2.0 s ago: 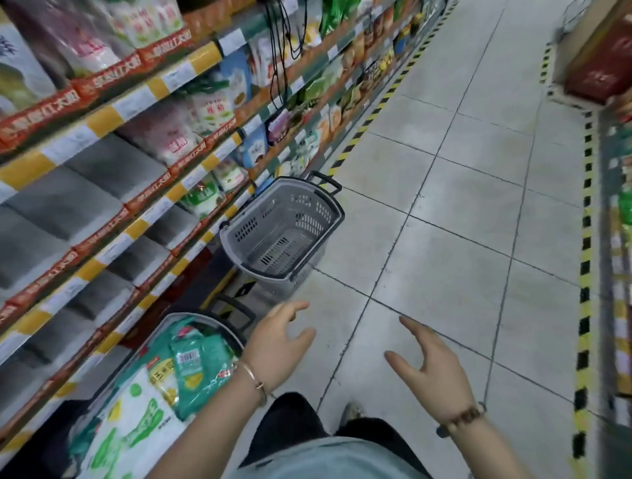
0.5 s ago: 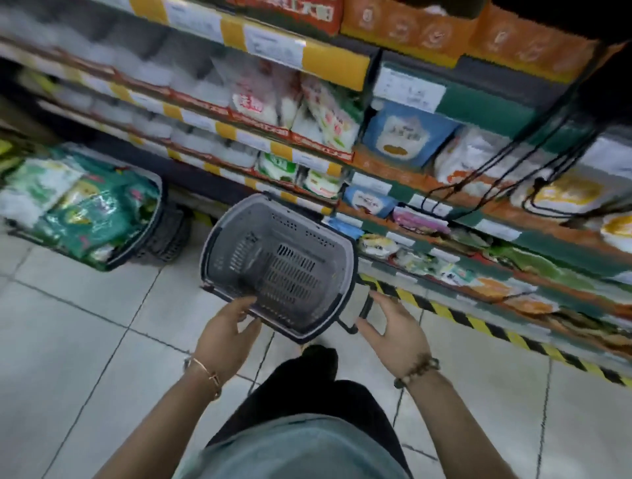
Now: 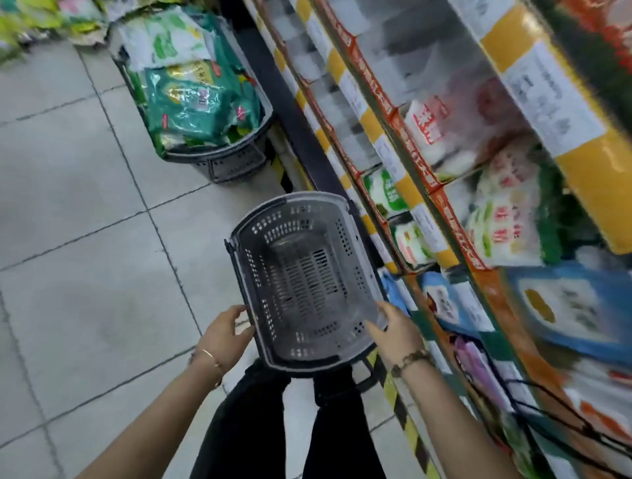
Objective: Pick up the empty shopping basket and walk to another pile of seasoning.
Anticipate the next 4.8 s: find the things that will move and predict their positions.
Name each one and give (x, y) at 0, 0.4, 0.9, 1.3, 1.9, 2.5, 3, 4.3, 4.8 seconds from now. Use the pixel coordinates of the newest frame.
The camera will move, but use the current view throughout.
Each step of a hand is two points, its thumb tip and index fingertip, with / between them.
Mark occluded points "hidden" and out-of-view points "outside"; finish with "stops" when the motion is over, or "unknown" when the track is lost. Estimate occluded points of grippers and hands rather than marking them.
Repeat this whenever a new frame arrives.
gray plastic shopping basket: (308, 284) (308, 282) (306, 286) (282, 297) (123, 307) (9, 240) outside outside outside
left hand: (254, 324)/(245, 306) (258, 299)/(240, 305) (238, 300)/(245, 312) (170, 319)/(181, 341) outside outside outside outside outside
right hand: (363, 317)/(375, 297) (362, 267)/(374, 258) (368, 254)/(369, 266) (366, 243)/(366, 267) (179, 203)/(207, 248) outside/(59, 171) outside outside unknown

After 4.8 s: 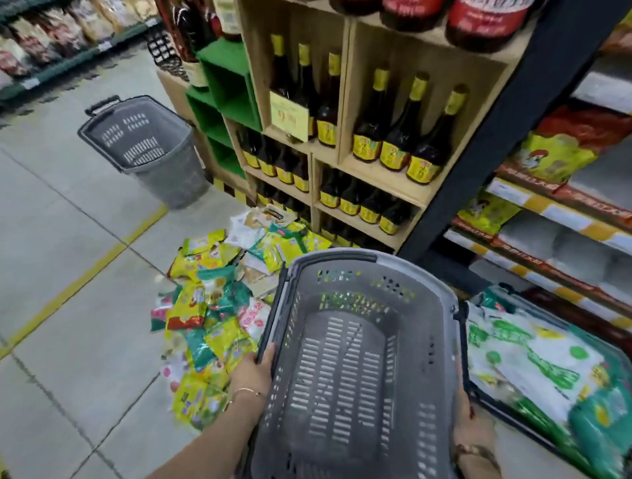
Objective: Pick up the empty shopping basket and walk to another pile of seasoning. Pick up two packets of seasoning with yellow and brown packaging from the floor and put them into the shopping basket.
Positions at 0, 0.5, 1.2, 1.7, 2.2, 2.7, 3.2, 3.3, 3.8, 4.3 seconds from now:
gray plastic shopping basket: (360, 370) (348, 390) (362, 368) (365, 357) (396, 361) stops
yellow-green spouted chicken seasoning pouch: (194, 397) (194, 397) (194, 397) (194, 397) (194, 397) (194, 397) (194, 397) (194, 397) (196, 402) (179, 421)
left hand: (272, 344)/(265, 367) (298, 324)/(289, 338) (310, 320)/(304, 333) (311, 322)/(303, 330) (258, 360)/(257, 354) (172, 412)/(173, 406) (181, 425)/(176, 428) (186, 421)/(180, 425) (195, 412)/(194, 415) (173, 428)/(170, 425)

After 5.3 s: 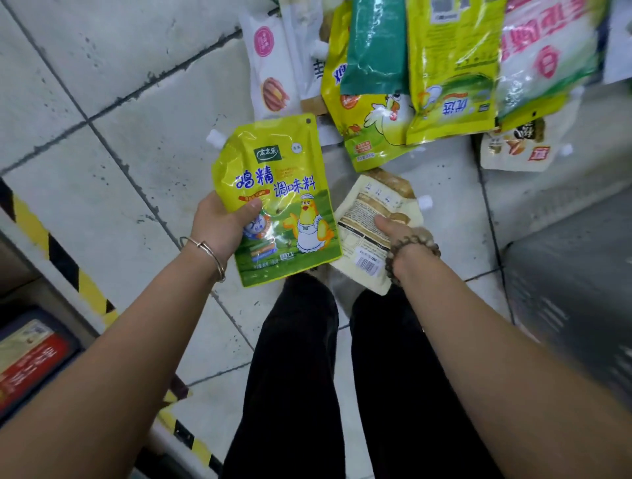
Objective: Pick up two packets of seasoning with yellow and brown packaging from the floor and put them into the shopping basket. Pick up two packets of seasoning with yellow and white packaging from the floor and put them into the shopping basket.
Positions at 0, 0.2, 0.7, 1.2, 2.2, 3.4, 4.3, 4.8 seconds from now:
yellow-green spouted chicken seasoning pouch: (276, 198) (308, 218) outside hidden (611, 279) (602, 268) hidden hidden
brown and cream spouted seasoning pouch: (378, 229) (421, 248) outside outside (595, 318) (609, 313) outside outside
left hand: (259, 200)/(253, 186) (284, 212)/(282, 194) outside unknown
right hand: (370, 214)/(376, 226) (419, 240)/(433, 249) outside outside (630, 324)/(624, 325) (624, 333)/outside outside outside

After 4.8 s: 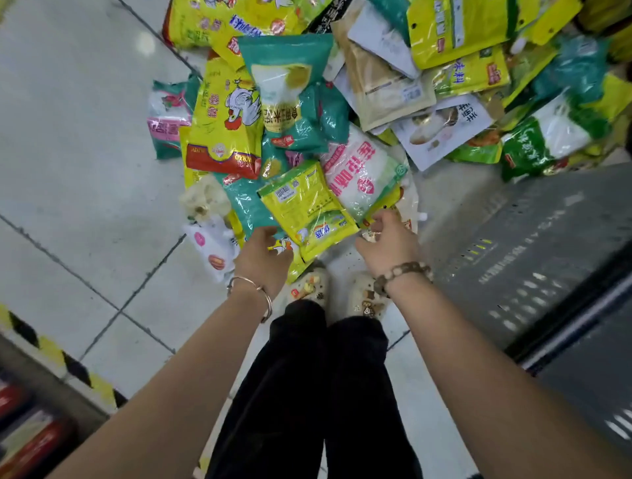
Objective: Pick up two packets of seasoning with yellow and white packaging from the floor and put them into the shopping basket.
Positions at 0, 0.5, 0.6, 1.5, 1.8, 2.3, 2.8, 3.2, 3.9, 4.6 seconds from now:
yellow seasoning packet with green edge and barcode: (307, 209) (302, 207) (302, 209) (295, 222) (298, 231) (284, 241) (326, 295) outside (617, 319) (486, 282)
white MSG bag with pink lettering: (361, 171) (361, 171) (361, 171) (348, 179) (341, 181) (361, 201) (548, 253) outside outside (558, 330)
left hand: (287, 244)/(275, 224) (299, 221)/(285, 226) (303, 217)/(297, 220) (298, 220)/(292, 228) (300, 226)/(297, 230) (289, 234)/(283, 234) (315, 286)/(320, 271) (619, 393)/outside (600, 330)/(590, 295) (479, 277)/(470, 271)
right hand: (355, 233)/(368, 211) (320, 204)/(339, 196) (314, 205)/(332, 200) (337, 156)/(375, 141) (341, 162)/(366, 145) (363, 199)/(364, 193) (527, 243)/(546, 218) outside outside (538, 331)/(534, 332)

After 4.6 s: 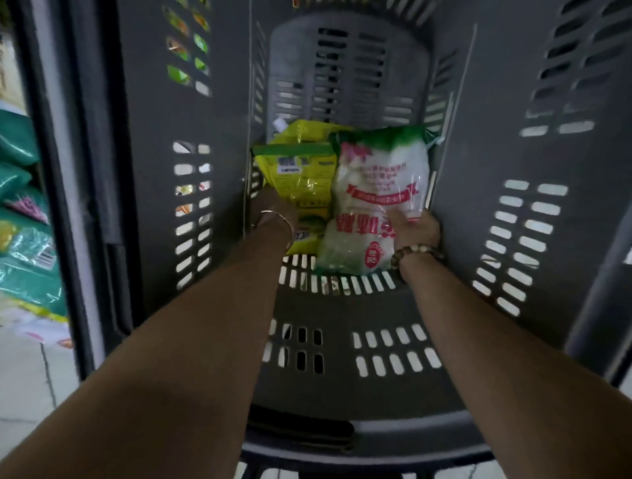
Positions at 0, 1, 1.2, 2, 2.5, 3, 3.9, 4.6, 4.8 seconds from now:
yellow seasoning packet with green edge and barcode: (299, 193) (294, 181) (297, 175) stops
white MSG bag with pink lettering: (377, 201) (373, 194) (367, 231) stops
yellow spouted chicken bouillon pouch with red lettering: (96, 166) (96, 166) (96, 166) (96, 166) (96, 166) (133, 169) (114, 183) outside outside
white mushroom seasoning pouch: (165, 199) (165, 199) (165, 199) (165, 199) (165, 199) (191, 201) (182, 197) (87, 154) outside
left hand: (284, 194)/(283, 191) (306, 214)/(292, 152) (325, 184)/(299, 131) outside (40, 202)/(22, 162) (123, 177)/(119, 137) (101, 182)/(90, 164) outside outside
right hand: (387, 209)/(395, 209) (347, 224)/(374, 161) (350, 209)/(386, 153) outside (105, 175)/(125, 146) (180, 160)/(192, 143) (178, 169)/(195, 165) (99, 171)/(87, 144) (18, 133)/outside

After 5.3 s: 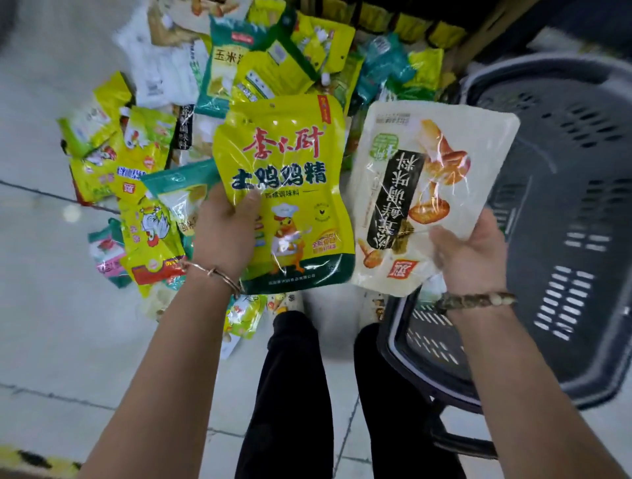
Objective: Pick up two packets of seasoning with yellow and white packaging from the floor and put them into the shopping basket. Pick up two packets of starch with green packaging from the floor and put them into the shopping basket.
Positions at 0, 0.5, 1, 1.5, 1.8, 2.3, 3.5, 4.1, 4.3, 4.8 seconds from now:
yellow spouted chicken bouillon pouch with red lettering: (286, 193) (497, 193) (480, 182) (434, 189) (427, 190) (416, 192) (456, 194) hidden hidden hidden
white mushroom seasoning pouch: (427, 196) (588, 227) (520, 213) (477, 203) (474, 203) (473, 206) (500, 201) hidden hidden hidden
left hand: (258, 183)/(252, 191) (466, 206)/(444, 172) (464, 199)/(452, 172) (428, 196)/(412, 179) (417, 192)/(403, 168) (410, 229)/(421, 193) (421, 213)/(443, 158) (239, 253)/(221, 230) (240, 257)/(223, 237) (220, 276)/(203, 267)
right hand: (429, 228)/(443, 202) (598, 259)/(613, 227) (539, 229)/(535, 211) (494, 217)/(492, 202) (494, 212)/(508, 195) (438, 243)/(459, 208) (454, 221)/(488, 183) (277, 242)/(284, 209) (270, 246)/(270, 217) (253, 268)/(239, 242)

